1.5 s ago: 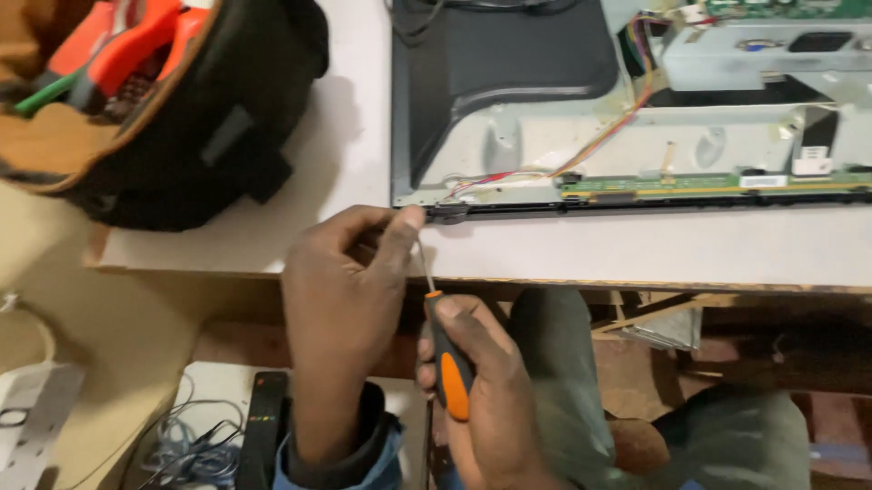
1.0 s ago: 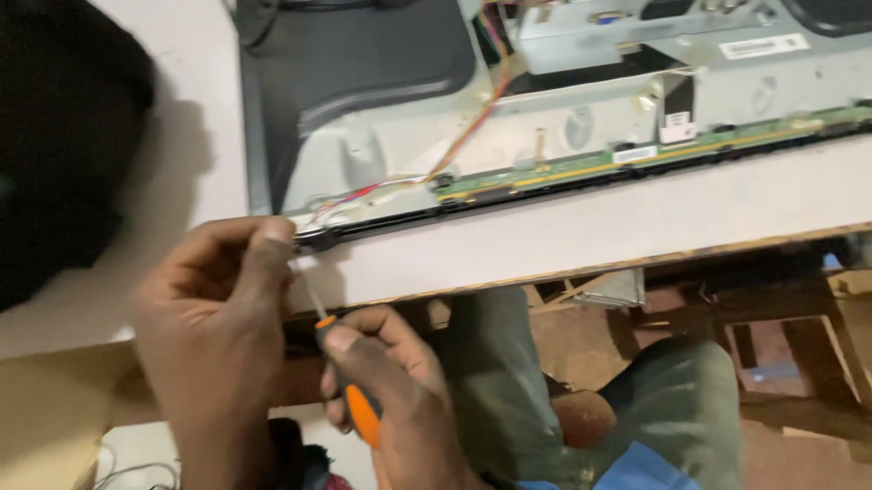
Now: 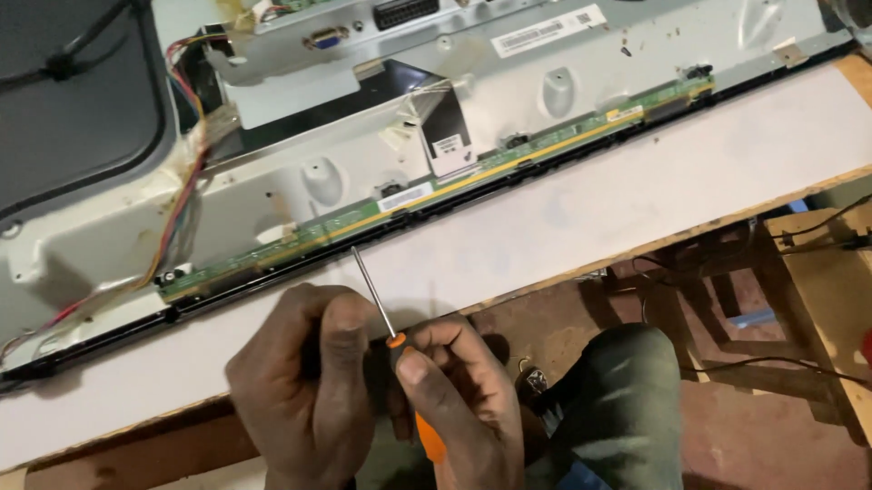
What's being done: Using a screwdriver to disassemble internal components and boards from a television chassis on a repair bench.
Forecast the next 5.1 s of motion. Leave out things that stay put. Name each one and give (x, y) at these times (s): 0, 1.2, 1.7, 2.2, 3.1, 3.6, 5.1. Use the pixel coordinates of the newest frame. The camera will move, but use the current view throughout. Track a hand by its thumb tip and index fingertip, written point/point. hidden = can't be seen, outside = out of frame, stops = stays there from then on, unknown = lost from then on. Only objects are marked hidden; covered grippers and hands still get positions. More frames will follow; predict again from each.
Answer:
orange and grey screwdriver: (402, 354) (637, 261) (634, 257) (686, 226) (782, 106) outside outside
left hand: (342, 298)/(364, 326) (496, 215)/(496, 208) (557, 259)/(558, 258) (592, 252)/(607, 264) (697, 109)/(678, 141) (813, 73)/(792, 63) outside/(814, 161)
right hand: (409, 350)/(403, 354) (612, 270)/(636, 229) (627, 254)/(648, 238) (633, 237)/(639, 230) (736, 108)/(742, 141) outside outside/(746, 13)

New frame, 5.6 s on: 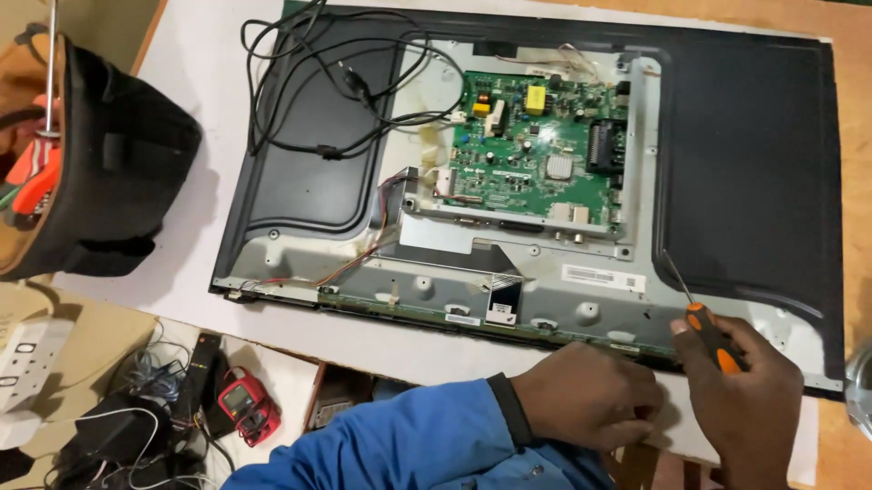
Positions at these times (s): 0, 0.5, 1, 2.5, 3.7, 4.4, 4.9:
orange and grey screwdriver: (700, 320) (674, 312) (768, 366) (800, 385) (778, 364) (756, 359) (743, 357)
left hand: (654, 428)/(641, 416) (631, 414)/(628, 403) (663, 413)/(684, 383) (672, 395)/(679, 382) (669, 360)/(676, 361) (635, 357)/(655, 355) (644, 358)/(659, 355)
right hand: (679, 323)/(688, 327) (657, 321)/(665, 325) (773, 380)/(785, 373) (772, 375)/(821, 374) (754, 365)/(787, 337) (755, 379)/(782, 365) (712, 368)/(753, 360)

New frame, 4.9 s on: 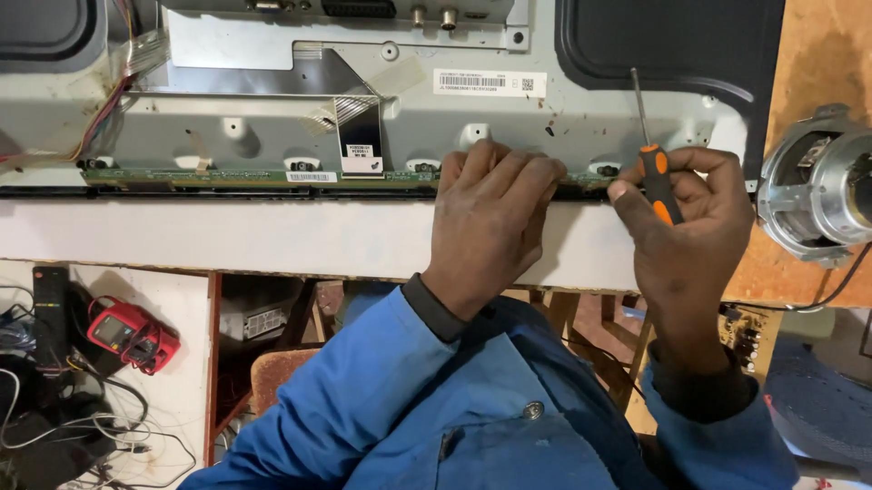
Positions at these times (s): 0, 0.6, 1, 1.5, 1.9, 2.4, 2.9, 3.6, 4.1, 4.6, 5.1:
orange and grey screwdriver: (653, 162) (649, 165) (586, 161) (390, 191) (378, 185) (373, 177) (367, 176) (365, 176) (371, 178) (423, 140) (432, 121)
left hand: (539, 184)/(555, 175) (534, 194)/(547, 181) (423, 210)/(420, 202) (320, 194)/(311, 174) (314, 189)/(306, 169) (319, 186)/(309, 164) (325, 186)/(317, 175) (312, 187)/(304, 170) (316, 185)/(309, 167) (318, 198)/(317, 175) (313, 216)/(321, 169)
right hand: (618, 183)/(664, 163) (611, 174)/(660, 161) (558, 166)/(601, 152) (378, 200)/(381, 172) (381, 201)/(384, 175) (370, 197)/(376, 179) (369, 188)/(374, 174) (368, 197)/(379, 179) (367, 194)/(376, 178) (403, 157)/(414, 178) (398, 149)/(406, 143)

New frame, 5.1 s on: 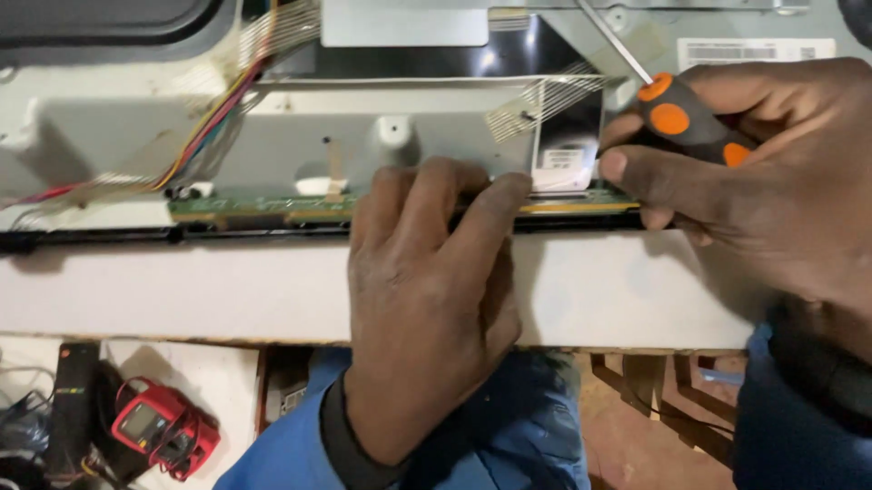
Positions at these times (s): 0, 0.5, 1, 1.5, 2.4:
orange and grey screwdriver: (668, 106) (667, 118) (691, 89) (712, 70) (646, 114)
left hand: (493, 252)/(518, 177) (504, 248)/(523, 171) (471, 228)/(499, 157) (491, 248)/(523, 150) (504, 250)/(526, 167)
right hand: (598, 154)/(607, 146) (601, 164)/(627, 131) (591, 152)/(677, 96) (602, 137)/(694, 86) (587, 174)/(645, 140)

